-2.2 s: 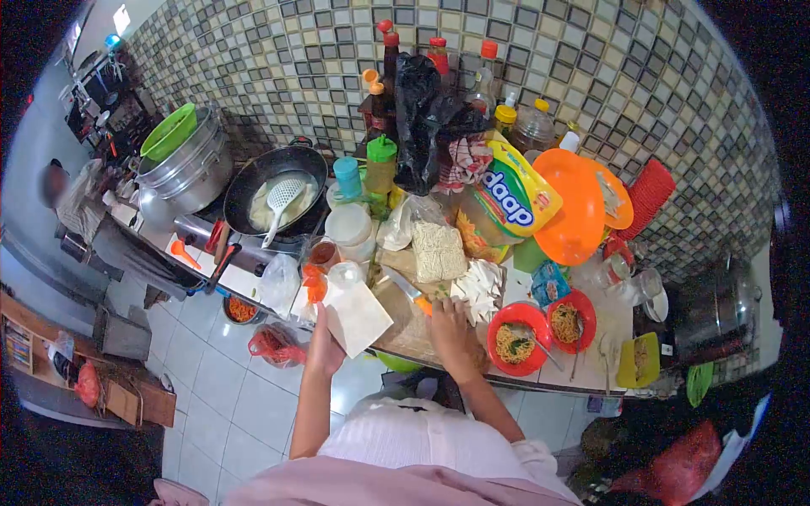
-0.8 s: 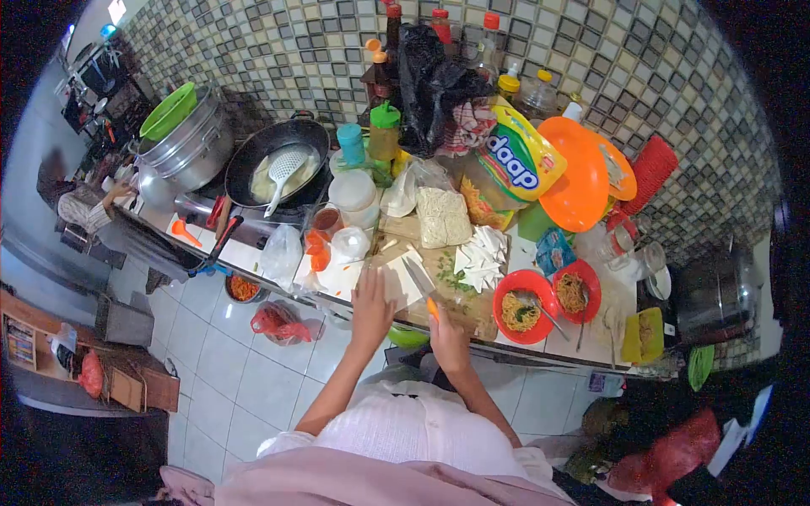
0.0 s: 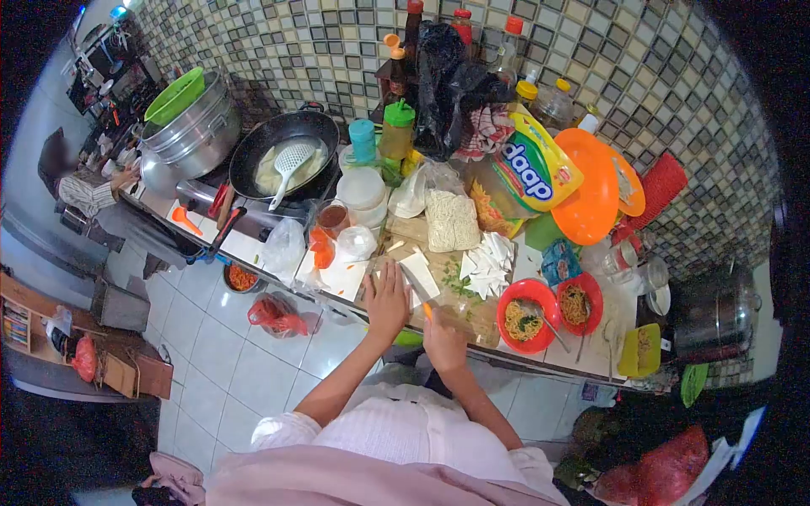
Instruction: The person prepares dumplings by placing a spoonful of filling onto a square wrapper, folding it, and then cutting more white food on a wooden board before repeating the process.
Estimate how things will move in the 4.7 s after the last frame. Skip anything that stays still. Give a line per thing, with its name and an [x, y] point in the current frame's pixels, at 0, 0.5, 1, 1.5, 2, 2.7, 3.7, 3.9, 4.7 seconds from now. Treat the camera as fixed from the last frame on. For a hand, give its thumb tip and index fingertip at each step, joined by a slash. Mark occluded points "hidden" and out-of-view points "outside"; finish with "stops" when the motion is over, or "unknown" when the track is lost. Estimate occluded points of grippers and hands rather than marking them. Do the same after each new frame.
orange-handled kitchen knife: [420, 293] [418, 294] [425, 310] [428, 319] [429, 314] [458, 309] [422, 315] [411, 313] [399, 303]
stack of white dumpling wrappers: [413, 277] [413, 277] [413, 277] [413, 277] [413, 277] [410, 284] [389, 292] stops
right hand: [426, 319]/[436, 317] [424, 316]/[433, 316] [428, 332]/[440, 331] [431, 348]/[443, 345] [434, 335]/[444, 335] [465, 338]/[461, 343] [423, 341]/[431, 341] [408, 341]/[418, 337] [393, 329]/[405, 332]

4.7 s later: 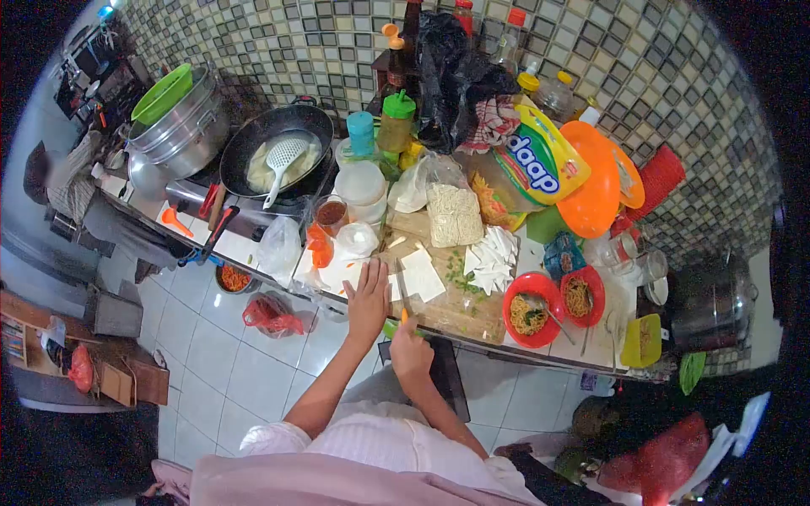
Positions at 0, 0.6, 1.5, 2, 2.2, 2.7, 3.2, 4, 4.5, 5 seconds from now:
orange-handled kitchen knife: [404, 301] [406, 306] [451, 334] [447, 336] [451, 340] [455, 334] [464, 330] [426, 308] [424, 305] [457, 335]
stack of white dumpling wrappers: [396, 286] [396, 286] [405, 280] [415, 269] [418, 273] [414, 233] stops
left hand: [386, 287]/[382, 266] [385, 288]/[380, 267] [397, 298]/[382, 278] [415, 277]/[403, 267] [420, 292]/[402, 268] [413, 237]/[407, 223] [419, 274]/[429, 260] [409, 294]/[406, 271] [411, 294]/[406, 271] [410, 326]/[406, 292]
right hand: [398, 328]/[410, 331] [404, 330]/[416, 331] [453, 365]/[460, 366] [452, 365]/[459, 369] [455, 370]/[462, 374] [458, 365]/[464, 366] [467, 359]/[469, 364] [425, 333]/[436, 331] [422, 328]/[433, 329] [459, 361]/[465, 365]

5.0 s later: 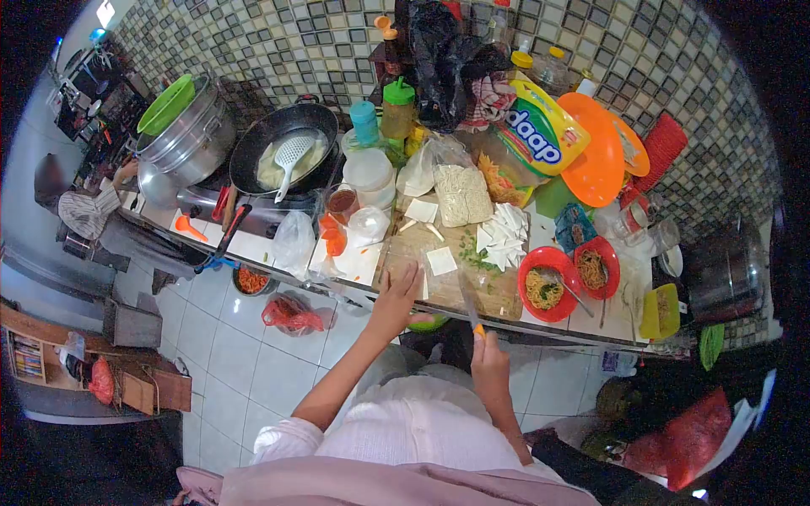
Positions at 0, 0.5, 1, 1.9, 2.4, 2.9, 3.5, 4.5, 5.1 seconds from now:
orange-handled kitchen knife: [473, 312] [476, 297] [477, 294] [473, 279] stops
metal spoon coated in filling: [630, 306] [630, 306] [630, 306] [630, 306] [630, 306] [630, 306] [642, 281] [664, 283] [598, 224]
small square white dumpling wrapper: hidden hidden hidden hidden [412, 195] [369, 229] [420, 215] [528, 231] [537, 220]
left hand: [427, 306]/[420, 272] [442, 280]/[449, 266] [437, 265]/[434, 242] [418, 231]/[419, 218] [408, 199]/[410, 199] [362, 236]/[364, 234] [413, 214]/[414, 212] [518, 226]/[521, 220] [531, 225]/[532, 206]
right hand: [477, 337]/[483, 341] [487, 323]/[487, 331] [486, 319]/[489, 327] [491, 310]/[505, 296] [606, 351]/[611, 348] [640, 335]/[634, 328] [650, 292]/[648, 293] [672, 302]/[668, 295] [639, 252]/[625, 251]

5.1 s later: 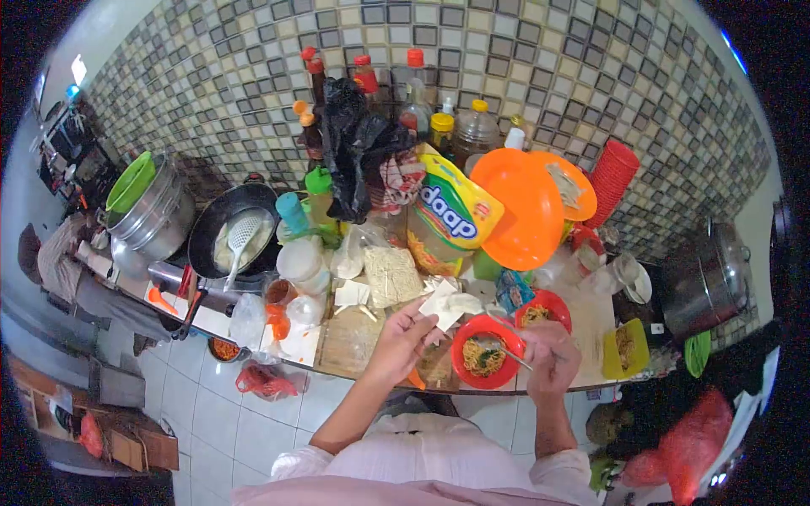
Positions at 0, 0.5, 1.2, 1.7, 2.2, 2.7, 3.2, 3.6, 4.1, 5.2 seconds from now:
metal spoon coated in filling: [494, 318] [445, 354] [530, 318] [589, 357] [572, 357] stops
small square white dumpling wrapper: [442, 310] [403, 324] [393, 347] [361, 358] [314, 381] [292, 386] [283, 383] [278, 386] [284, 383] [436, 291]
left hand: [433, 317]/[438, 294] [395, 339]/[397, 317] [383, 361]/[388, 340] [339, 350]/[353, 338] [293, 377]/[307, 361] [279, 394]/[290, 372] [280, 394]/[285, 370] [273, 392]/[278, 374] [285, 384]/[281, 360] [285, 346]/[291, 349]
right hand: [549, 337]/[534, 336] [470, 398]/[464, 398] [589, 355]/[583, 334] [597, 367]/[595, 365] [339, 410]/[328, 402] [301, 390]/[292, 378] [287, 378]/[293, 362] [282, 380]/[284, 371] [287, 383]/[284, 372] [435, 297]/[441, 292]

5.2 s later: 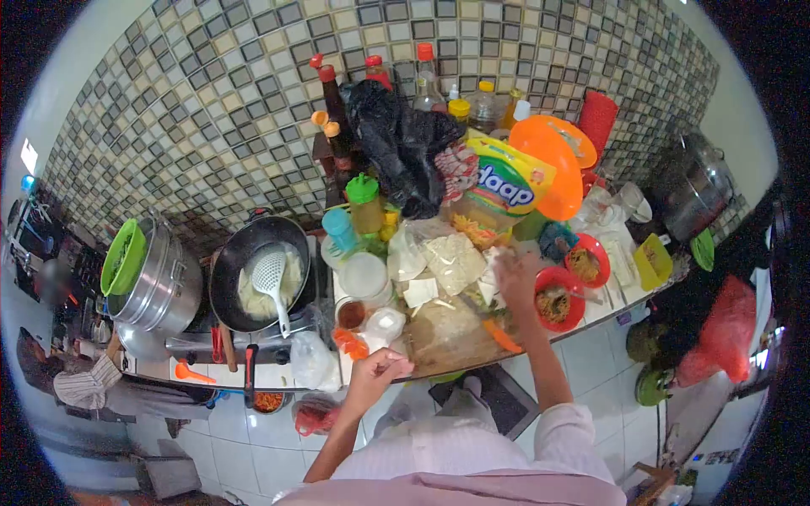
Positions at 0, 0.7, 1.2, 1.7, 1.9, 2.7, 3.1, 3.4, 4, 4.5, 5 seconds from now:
metal spoon coated in filling: [620, 281] [620, 281] [620, 281] [636, 257] [631, 249] [629, 256] [634, 255] [637, 261] [621, 256] [642, 251] [631, 281]
small square white dumpling wrapper: hidden hidden hidden [435, 269] [462, 260] [491, 267] [537, 274] [541, 288] [540, 299] [562, 286] [585, 273]
left hand: [399, 363]/[404, 364] [432, 303]/[423, 285] [418, 294]/[414, 294] [436, 266]/[426, 269] [452, 258]/[447, 257] [487, 268]/[487, 260] [538, 278]/[538, 269] [542, 290]/[541, 281] [540, 301]/[540, 292] [561, 291]/[560, 281] [584, 281]/[582, 265]
right hand: [499, 268]/[502, 262] [646, 299]/[654, 299] [627, 295]/[629, 298] [643, 264]/[642, 268] [640, 252]/[639, 254] [647, 268]/[642, 266] [653, 271]/[647, 268] [647, 267]/[642, 268] [639, 259]/[633, 261] [659, 260]/[653, 256] [667, 283]/[653, 285]

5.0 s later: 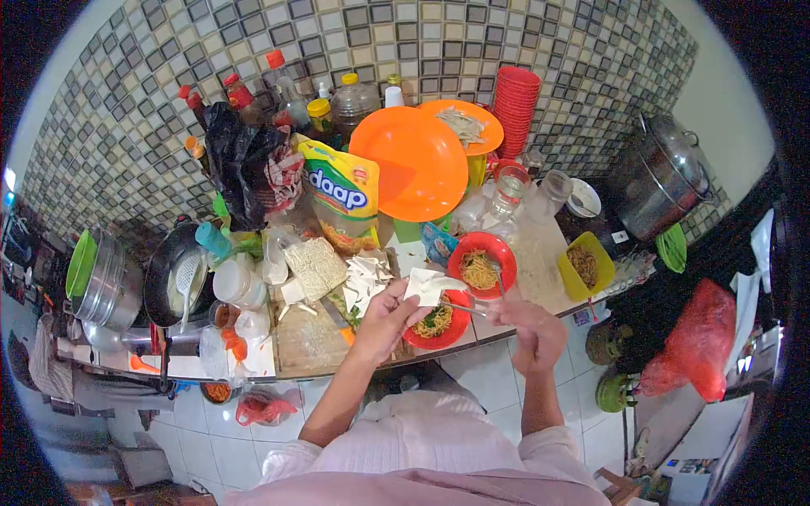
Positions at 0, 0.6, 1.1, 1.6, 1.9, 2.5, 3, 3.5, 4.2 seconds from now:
metal spoon coated in filling: [466, 307] [509, 276] [555, 295] [549, 286] stops
small square white dumpling wrapper: [424, 288] [426, 296] [378, 301] [275, 324] [203, 333] [205, 332] [271, 342] [363, 281] hidden
left hand: [417, 298]/[424, 278] [419, 307]/[428, 286] [355, 293]/[374, 287] [247, 317]/[266, 306] [193, 339]/[210, 322] [200, 337]/[207, 320] [272, 345]/[273, 315] [282, 301]/[283, 297] [293, 300]/[281, 284]
right hand: [525, 317]/[508, 315] [573, 314]/[558, 303] [575, 301]/[589, 302] [305, 347]/[289, 337] [218, 342]/[205, 335] [210, 331]/[216, 323] [283, 345]/[283, 332] [366, 293]/[370, 279] [564, 309]/[565, 313]

